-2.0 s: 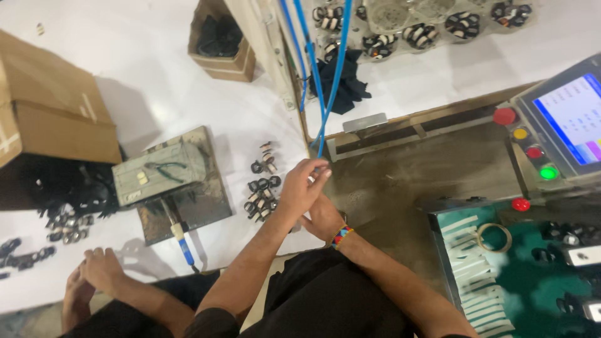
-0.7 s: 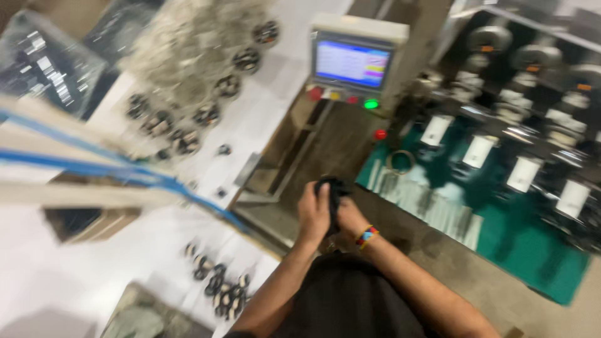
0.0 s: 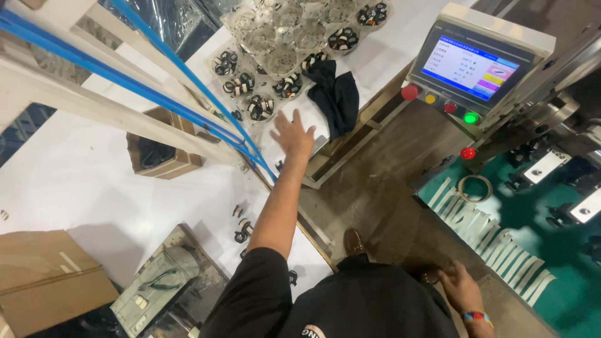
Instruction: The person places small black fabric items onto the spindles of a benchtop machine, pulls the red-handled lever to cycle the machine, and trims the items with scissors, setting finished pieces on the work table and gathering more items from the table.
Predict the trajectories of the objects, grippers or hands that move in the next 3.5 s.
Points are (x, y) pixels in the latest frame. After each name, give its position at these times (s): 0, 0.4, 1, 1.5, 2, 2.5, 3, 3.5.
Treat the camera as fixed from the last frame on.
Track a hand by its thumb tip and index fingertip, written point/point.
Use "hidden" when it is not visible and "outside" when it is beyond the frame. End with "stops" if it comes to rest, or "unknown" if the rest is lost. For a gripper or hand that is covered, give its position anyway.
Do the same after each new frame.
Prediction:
small black coil part: (296, 125) (293, 125) (261, 139) stops
left hand: (319, 125)/(295, 104) (303, 131)/(299, 114) (370, 172)/(372, 166) (459, 128)/(444, 138) (468, 124)/(451, 144) (457, 131)/(441, 148) (467, 133)/(451, 147) (457, 105)/(462, 122)
right hand: (435, 267)/(448, 250) (442, 296)/(446, 291) (480, 319)/(477, 318) outside outside outside unknown

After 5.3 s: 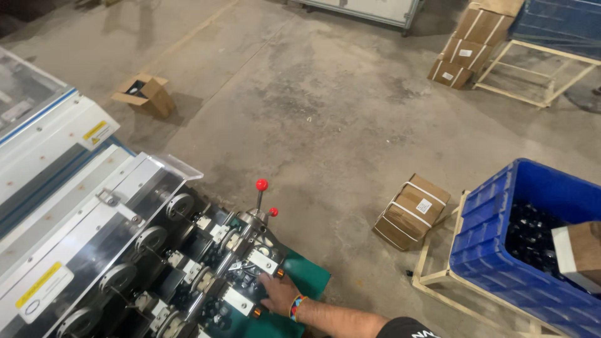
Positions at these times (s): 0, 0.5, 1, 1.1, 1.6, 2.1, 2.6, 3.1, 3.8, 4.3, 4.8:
black-handled scissors: hidden hidden outside outside outside outside outside outside (261, 192) (240, 209) (257, 195)
right hand: (260, 300)/(257, 280) (256, 335)/(256, 332) outside outside outside outside outside outside (274, 214)/(257, 188) (248, 213)/(235, 208) (265, 193)/(253, 191)

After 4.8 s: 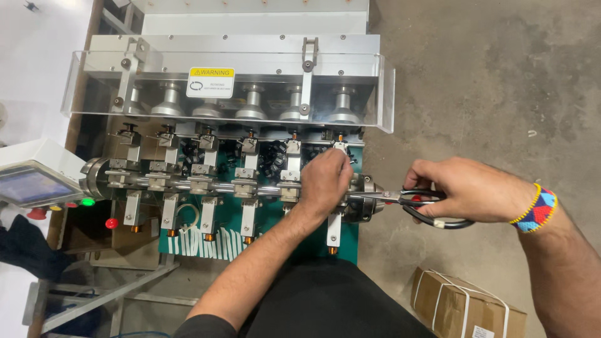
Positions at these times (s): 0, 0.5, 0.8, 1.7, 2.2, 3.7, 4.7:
black-handled scissors: (404, 199) (366, 188) (315, 182) (298, 181) (290, 205) (239, 216) (187, 212)
left hand: (348, 163)/(342, 163) (303, 149)/(296, 153) (289, 154)/(283, 157) (241, 142)/(235, 148) (244, 149)/(240, 152) (226, 151)/(223, 153) (179, 156)/(175, 157)
right hand: (412, 212)/(406, 189) (375, 214)/(377, 176) (326, 195)/(325, 168) (303, 201)/(307, 168) (298, 223)/(294, 192) (247, 232)/(244, 201) (193, 231)/(192, 199)

